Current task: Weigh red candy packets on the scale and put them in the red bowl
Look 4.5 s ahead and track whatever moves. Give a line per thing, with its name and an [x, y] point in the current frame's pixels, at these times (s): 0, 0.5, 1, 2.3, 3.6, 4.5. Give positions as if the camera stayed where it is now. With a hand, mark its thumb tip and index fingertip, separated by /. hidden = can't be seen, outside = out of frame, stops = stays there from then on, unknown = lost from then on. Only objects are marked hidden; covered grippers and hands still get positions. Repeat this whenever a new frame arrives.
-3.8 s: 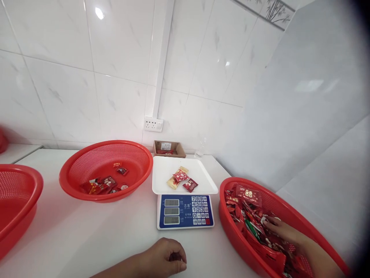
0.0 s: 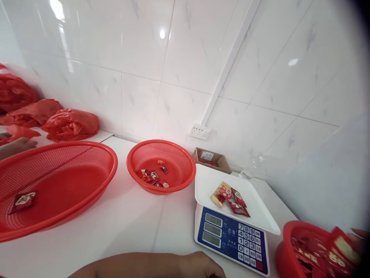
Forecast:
left hand: outside outside outside outside outside [315, 273]/[314, 270]

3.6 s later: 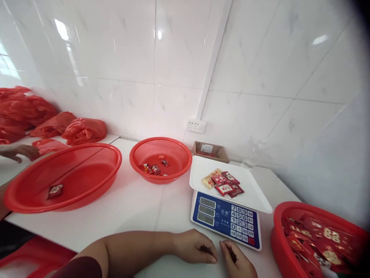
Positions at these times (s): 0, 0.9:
left hand: [214, 266]/[220, 268] [301, 246]/[302, 244]
right hand: [219, 244]/[217, 249] [227, 251]/[221, 254]

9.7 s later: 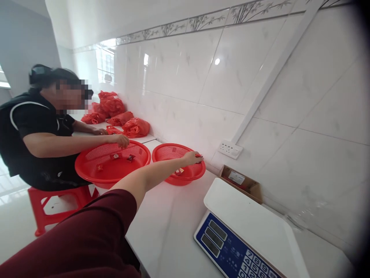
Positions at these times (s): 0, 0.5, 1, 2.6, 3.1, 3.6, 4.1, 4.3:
small red packet with gold label: hidden hidden hidden hidden hidden outside [247, 210] [244, 208]
red packet with white round print: hidden hidden hidden outside outside outside [265, 231] [256, 223]
left hand: [203, 159]/[200, 161] [184, 159]/[182, 158] [212, 189]/[214, 189] [217, 273]/outside stops

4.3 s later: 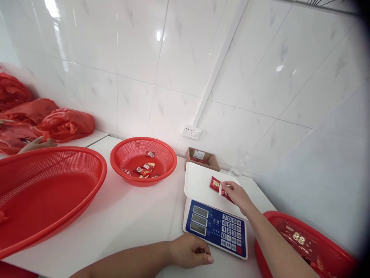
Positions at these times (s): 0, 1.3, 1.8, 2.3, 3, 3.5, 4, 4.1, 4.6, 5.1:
red packet with white round print: [227, 194] [219, 193] stops
white packet with green edge: hidden outside outside outside outside [329, 277] [345, 268] [323, 240] [237, 188] [216, 185]
right hand: [221, 182]/[221, 184] outside unknown

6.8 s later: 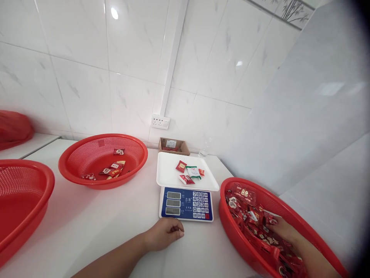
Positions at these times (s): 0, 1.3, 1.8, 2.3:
maroon packet with white emblem: hidden [276, 226] [256, 197] [243, 178]

